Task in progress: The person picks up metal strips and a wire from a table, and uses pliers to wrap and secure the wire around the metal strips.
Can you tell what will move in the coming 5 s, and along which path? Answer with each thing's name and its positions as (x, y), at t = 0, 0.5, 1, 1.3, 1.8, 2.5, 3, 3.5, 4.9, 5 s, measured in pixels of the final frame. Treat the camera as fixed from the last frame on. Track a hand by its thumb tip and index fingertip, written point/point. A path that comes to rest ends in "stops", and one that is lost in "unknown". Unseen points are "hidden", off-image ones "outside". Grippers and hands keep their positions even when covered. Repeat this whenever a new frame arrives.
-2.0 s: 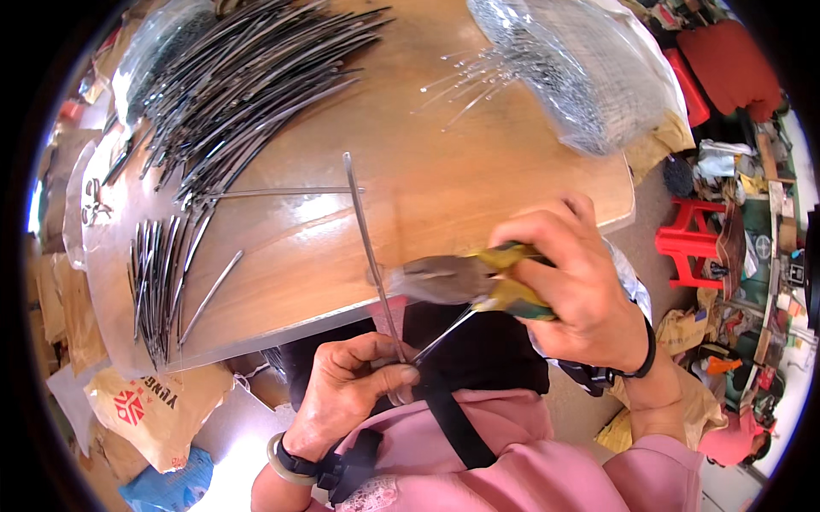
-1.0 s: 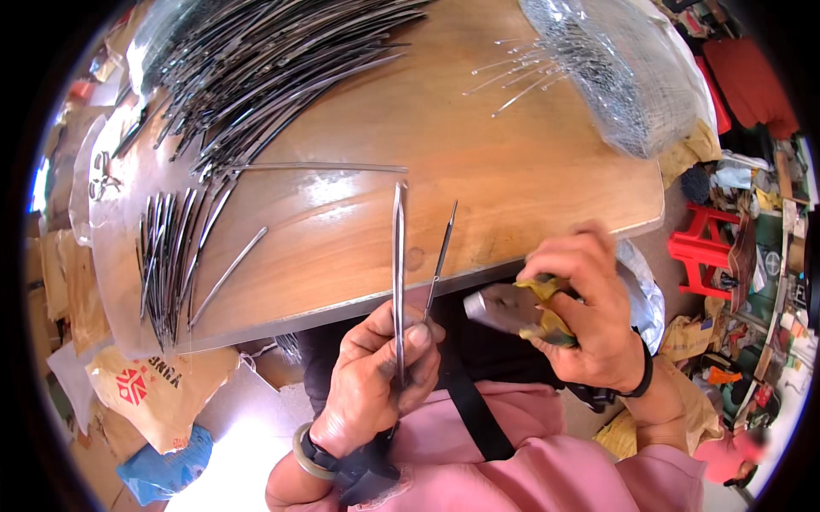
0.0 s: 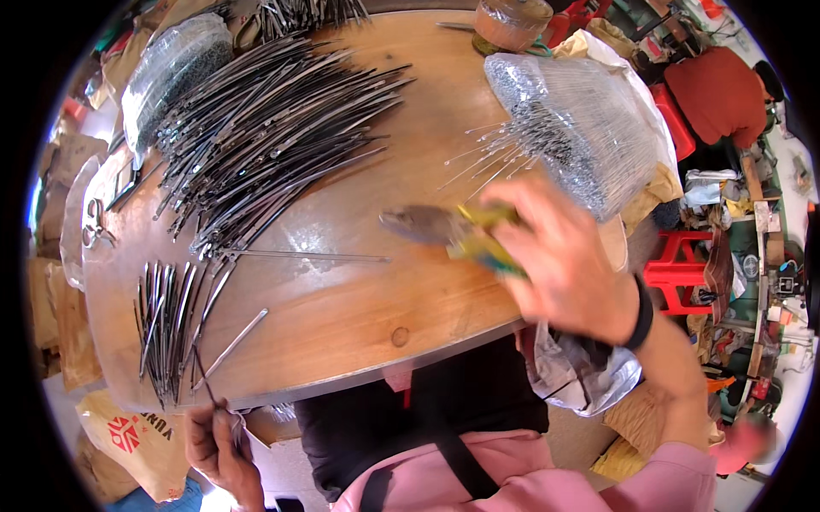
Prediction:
yellow and green pliers: (459, 229) (462, 262) (625, 234) (604, 237) (575, 241) (504, 323) (482, 352) (448, 383) (391, 401) (429, 358)
hinged metal strips: (209, 390) (233, 344) stops
hinged metal strips: hidden hidden hidden (169, 240) (271, 325) (409, 323) (424, 320) (437, 346) (342, 416) (312, 460)
thin looped wire: hidden hidden (501, 273) (483, 286) (469, 341) (460, 383) (452, 397) (432, 430) hidden hidden
left hand: (224, 415)/(220, 408) (224, 296)/(224, 277) (199, 255)/(195, 239) (154, 295)/(151, 282) (292, 418)/(289, 361) (421, 414)/(422, 413) (426, 425)/(426, 420) (417, 424)/(430, 403) (333, 411)/(335, 410) (283, 421)/(286, 420)
right hand: (496, 275)/(497, 249) (514, 268)/(509, 254) (573, 278)/(576, 268) (562, 284)/(566, 277) (563, 299)/(556, 287) (495, 368)/(499, 356) (503, 375)/(494, 356) (498, 391)/(489, 377) (447, 426)/(453, 394) (464, 390)/(469, 352)

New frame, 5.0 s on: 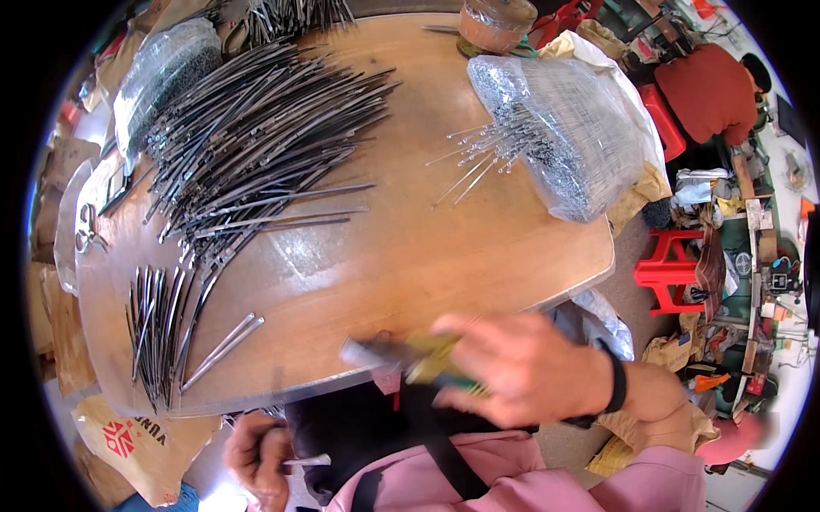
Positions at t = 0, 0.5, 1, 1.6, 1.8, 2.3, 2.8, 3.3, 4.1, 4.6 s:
yellow and green pliers: (416, 358) (370, 353) (609, 231) (623, 262) (624, 270) (520, 300) (491, 333) (439, 366) (488, 365) (444, 404)
hinged metal strips: hidden hidden hidden (322, 341) (304, 348) (372, 326) (376, 335) (405, 342) (382, 367) (428, 435)
thin looped wire: hidden (479, 213) (500, 285) (491, 374) (476, 376) (449, 385) (444, 398) (431, 406) hidden hidden
left hand: (273, 422)/(276, 421) (191, 254)/(179, 215) (158, 266)/(157, 245) (394, 416)/(392, 385) (400, 416)/(396, 394) (411, 418)/(412, 418) (408, 424)/(410, 419) (410, 434)/(413, 428) (404, 397)/(416, 401) (390, 410)/(394, 409)
right hand: (452, 390)/(456, 352) (443, 340)/(438, 326) (571, 279)/(572, 268) (597, 317)/(586, 300) (579, 337)/(576, 316) (486, 368)/(487, 352) (488, 383)/(488, 365) (484, 382)/(478, 366) (491, 389)/(490, 363) (476, 434)/(471, 406)

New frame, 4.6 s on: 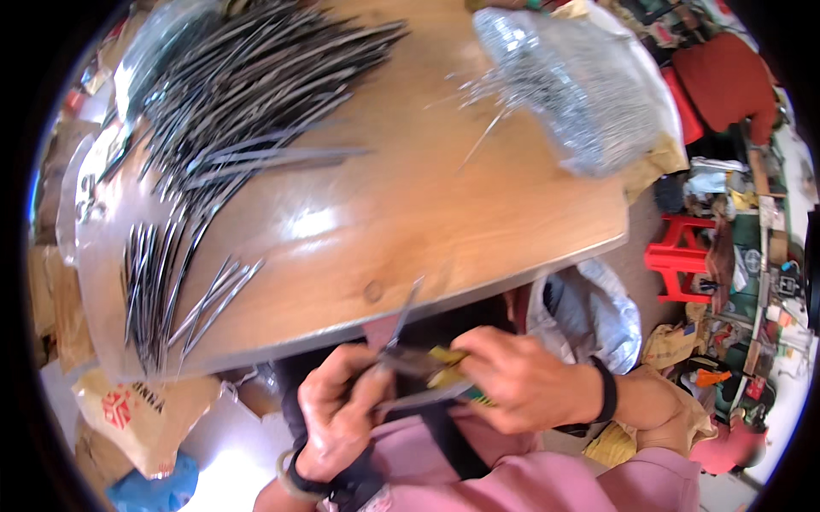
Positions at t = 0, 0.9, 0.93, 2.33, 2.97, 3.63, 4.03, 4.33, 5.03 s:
yellow and green pliers: (438, 367) (401, 313) (477, 303) (509, 285) (466, 316) (414, 375) (490, 332) (453, 356) (412, 106)
hinged metal strips: (416, 398) (231, 296) stops
hinged metal strips: hidden hidden hidden (415, 268) (417, 283) (402, 302) (391, 336) (449, 368) (204, 285)
thin looped wire: hidden hidden hidden (447, 348) (437, 363) (391, 432) hidden hidden hidden
left hand: (379, 369)/(384, 368) (197, 177)/(199, 153) (197, 177)/(199, 159) (406, 377)/(405, 371) (410, 393)/(409, 389) (412, 389)/(418, 371) (386, 359)/(396, 360) (388, 358)/(392, 361) (181, 329)/(163, 306)
right hand: (471, 403)/(467, 370) (450, 297)/(465, 286) (473, 295)/(487, 284) (479, 342)/(485, 325) (493, 345)/(492, 322) (481, 378)/(462, 356) (483, 374)/(484, 342) (475, 397)/(466, 359) (466, 134)/(467, 120)

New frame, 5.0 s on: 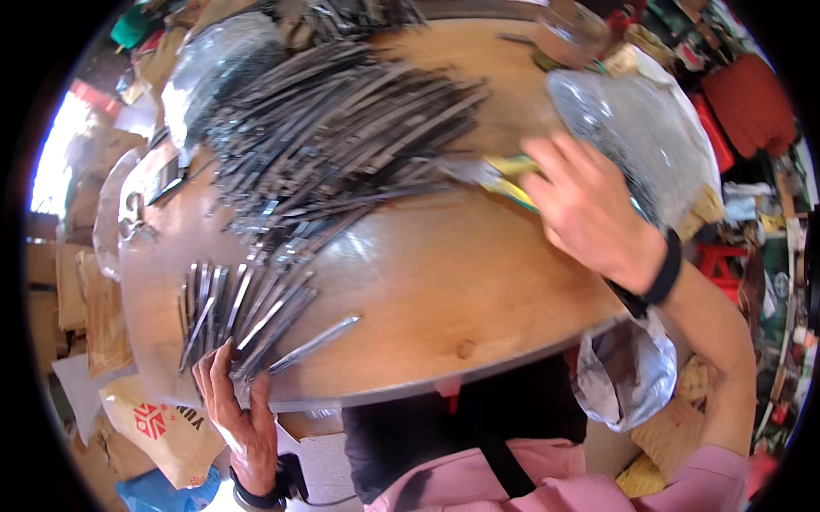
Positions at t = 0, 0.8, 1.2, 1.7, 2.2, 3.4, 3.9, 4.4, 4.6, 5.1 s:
yellow and green pliers: (493, 175) (726, 217) (654, 252) (622, 288) (611, 290) (486, 415) (558, 378) (489, 407) (461, 388) (436, 253)
hinged metal strips: hidden hidden hidden (435, 327) (399, 332) (465, 366) (512, 407) (471, 434) (383, 441) hidden
thin looped wire: hidden (597, 253) (545, 318) (531, 429) (516, 404) (475, 461) hidden hidden hidden hidden
left hand: (249, 374)/(231, 351) (262, 226)/(261, 210) (219, 236)/(213, 227) (457, 439)/(468, 392) (468, 412)/(456, 395) (489, 422)/(498, 411) (477, 410)/(482, 409) (435, 411)/(438, 412) (355, 416)/(351, 413) (232, 342)/(210, 302)
right hand: (541, 206)/(543, 193) (644, 273)/(655, 243) (632, 301)/(628, 290) (628, 349)/(617, 346) (611, 344)/(601, 332) (533, 412)/(529, 401) (554, 414)/(558, 383) (520, 438)/(520, 407) (512, 413)/(514, 378) (499, 274)/(502, 258)

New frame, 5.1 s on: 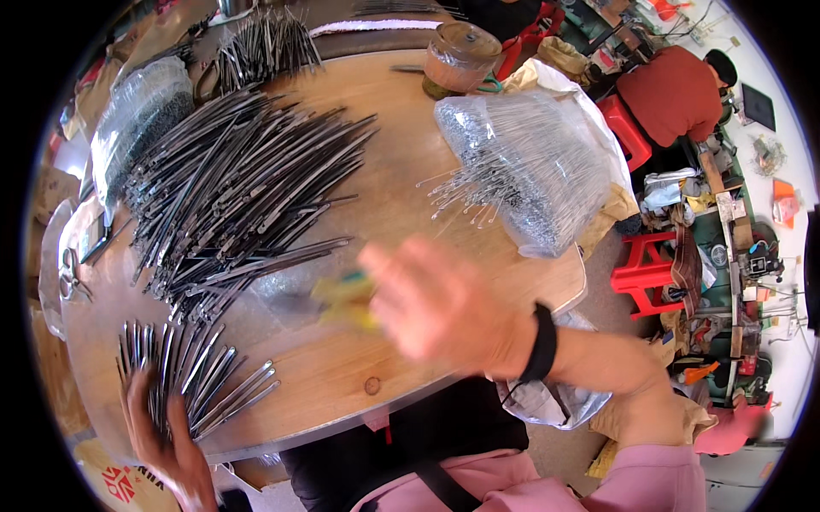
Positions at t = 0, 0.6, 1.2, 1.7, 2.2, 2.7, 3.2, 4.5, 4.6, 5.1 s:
yellow and green pliers: (331, 298) (589, 273) (571, 306) (601, 310) (428, 394) (419, 439) (513, 416) (528, 228) (465, 206) (727, 284)
hinged metal strips: hidden hidden (360, 365) (312, 379) (371, 363) (398, 392) (446, 418) hidden hidden hidden
thin looped wire: hidden (484, 306) (503, 398) (476, 403) (424, 431) (409, 481) hidden hidden hidden hidden
left hand: (168, 397)/(142, 359) (160, 246)/(166, 252) (391, 469)/(389, 399) (401, 449)/(391, 448) (409, 457)/(407, 452) (411, 465)/(416, 438) (418, 436)/(429, 437) (164, 411)/(145, 390) (163, 412)/(135, 379) (149, 262)/(148, 254)
right hand: (394, 312)/(394, 296) (551, 311)/(551, 302) (577, 355)/(560, 354) (551, 371)/(551, 351) (480, 397)/(463, 385) (477, 426)/(460, 417) (494, 435)/(495, 412) (519, 256)/(524, 240) (509, 233)/(507, 216) (641, 310)/(648, 302)

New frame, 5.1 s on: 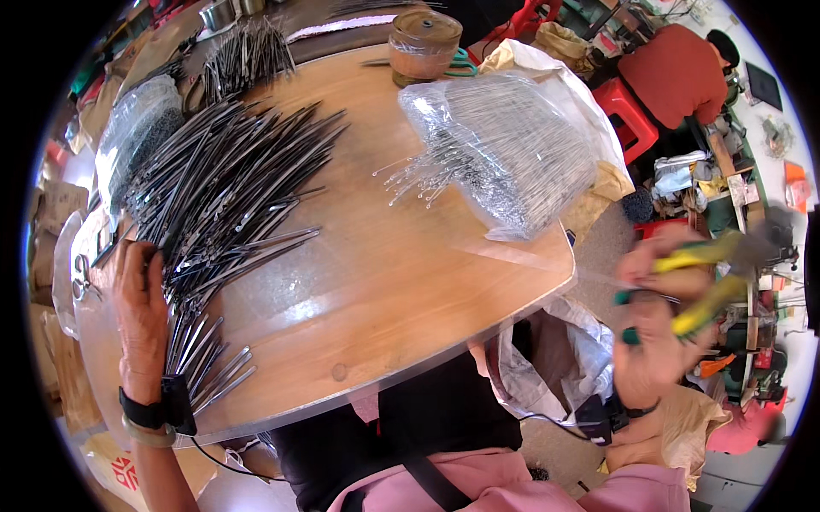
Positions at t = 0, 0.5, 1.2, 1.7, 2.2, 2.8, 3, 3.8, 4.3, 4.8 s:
yellow and green pliers: (730, 262) (582, 288) (503, 312) (455, 374) (394, 410) (380, 422) (492, 376) (370, 400) (474, 349) (406, 204)
hinged metal strips: hidden (189, 320) (283, 395) (321, 388) (307, 407) (366, 380) (377, 405) (375, 428) hidden hidden
thin looped wire: (564, 269) (501, 353) (427, 432) (412, 422) (395, 446) hidden hidden hidden hidden hidden
hinged metal strips: hidden (208, 247) (208, 247) (208, 247) (208, 247) (208, 247) (208, 247) (208, 247) (208, 247) (265, 316)
left hand: (150, 257)/(149, 250) (209, 394)/(213, 358) (374, 439)/(373, 428) (392, 459)/(394, 448) (368, 457)/(378, 425) (382, 424)/(396, 427) (375, 424)/(383, 422) (304, 413)/(305, 411) (216, 336)/(201, 321) (236, 401)/(240, 395)
right hand: (624, 295)/(633, 285) (583, 334)/(575, 335) (495, 385)/(494, 372) (477, 391)/(465, 374) (457, 405)/(438, 396) (432, 414)/(413, 409) (466, 400)/(460, 385) (397, 441)/(392, 409) (439, 396)/(444, 371) (470, 222)/(460, 209)

